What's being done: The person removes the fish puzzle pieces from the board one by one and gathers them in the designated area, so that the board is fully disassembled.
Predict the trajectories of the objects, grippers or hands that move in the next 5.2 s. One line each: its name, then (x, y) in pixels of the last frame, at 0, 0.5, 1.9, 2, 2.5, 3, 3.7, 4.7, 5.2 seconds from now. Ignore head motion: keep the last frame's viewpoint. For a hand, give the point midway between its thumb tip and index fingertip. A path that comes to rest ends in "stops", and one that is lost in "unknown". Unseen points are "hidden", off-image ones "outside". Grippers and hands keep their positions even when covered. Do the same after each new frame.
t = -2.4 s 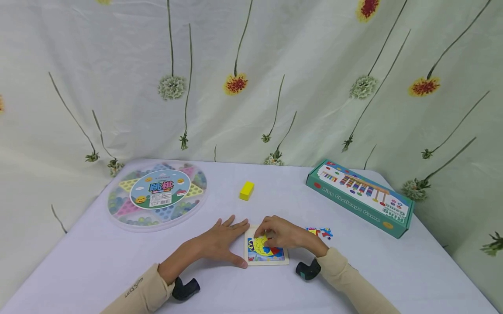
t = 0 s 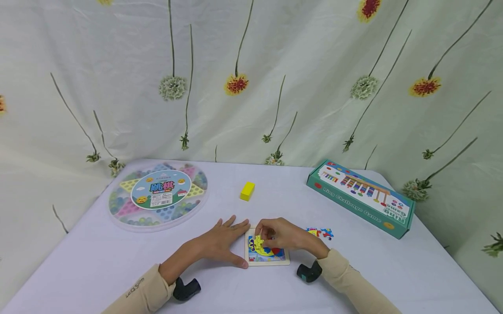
yellow puzzle piece with black-and-white tail: (255, 242) (265, 237) (302, 245) (302, 245) (301, 245) (300, 246) stops
right hand: (249, 241) (259, 236) (296, 242) (296, 242) (294, 243) (294, 243) (294, 243) (259, 233) (257, 238)

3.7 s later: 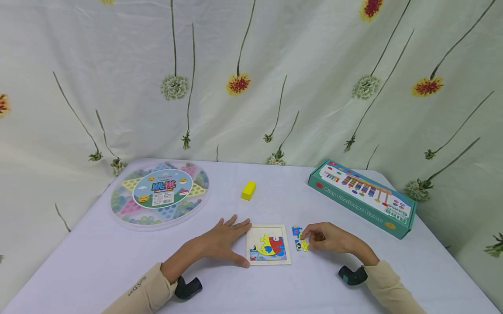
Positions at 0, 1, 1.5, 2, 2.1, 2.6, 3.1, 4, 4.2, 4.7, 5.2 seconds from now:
right hand: (295, 243) (260, 232) (258, 237) stops

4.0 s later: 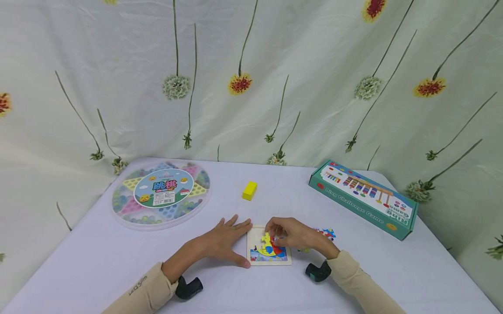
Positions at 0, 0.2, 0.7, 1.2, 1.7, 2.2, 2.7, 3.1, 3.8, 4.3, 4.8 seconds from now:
yellow fish-body puzzle piece: (266, 241) (267, 241) (266, 240) (266, 240) (277, 237) (302, 237) (318, 241) (319, 246) stops
right hand: (259, 238) (258, 237) (258, 236) (258, 236) (269, 232) (294, 233) (310, 236) (310, 240) (310, 240) (309, 239) (306, 237)

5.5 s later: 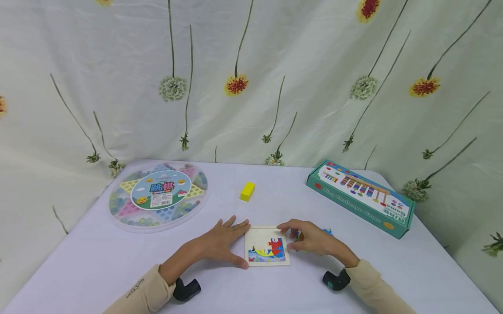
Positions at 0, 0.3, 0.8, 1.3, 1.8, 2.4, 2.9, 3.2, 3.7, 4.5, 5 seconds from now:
red fish-face puzzle piece: (276, 245) (276, 245) (276, 245) (276, 245) (276, 245) (276, 245) (276, 244) (276, 244) (278, 241) (298, 230) (317, 232)
right hand: (273, 237) (268, 240) (267, 242) (266, 244) (267, 244) (267, 244) (267, 243) (267, 243) (270, 241) (289, 231) (310, 232)

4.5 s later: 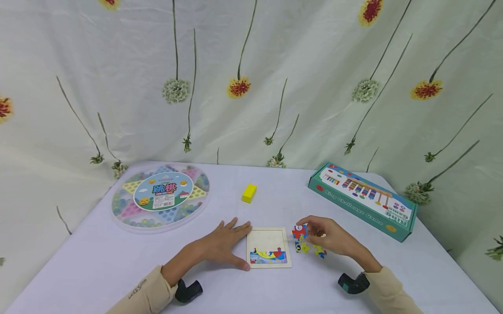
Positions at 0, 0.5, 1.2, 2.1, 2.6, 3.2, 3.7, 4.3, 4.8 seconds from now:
red fish-face puzzle piece: (300, 232) (319, 234) (336, 243) (334, 249) stops
right hand: (291, 233) (311, 234) (330, 241) (327, 248) (327, 248) (327, 245) (303, 231) (259, 244) (249, 252)

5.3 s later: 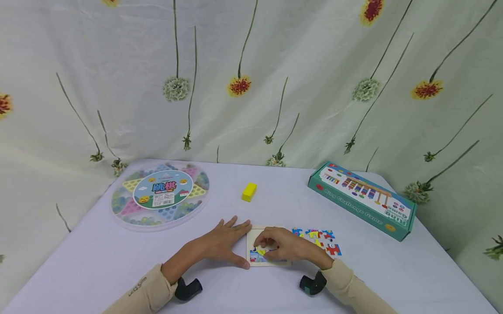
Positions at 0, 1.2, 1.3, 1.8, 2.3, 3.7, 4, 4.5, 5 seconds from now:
light blue corner puzzle piece: (256, 256) (256, 255) (256, 255) (255, 255) (255, 254) (289, 247) (300, 248) (304, 260) (305, 264)
right hand: (249, 252) (247, 249) (247, 249) (246, 248) (246, 247) (281, 243) (292, 245) (297, 253) (296, 259)

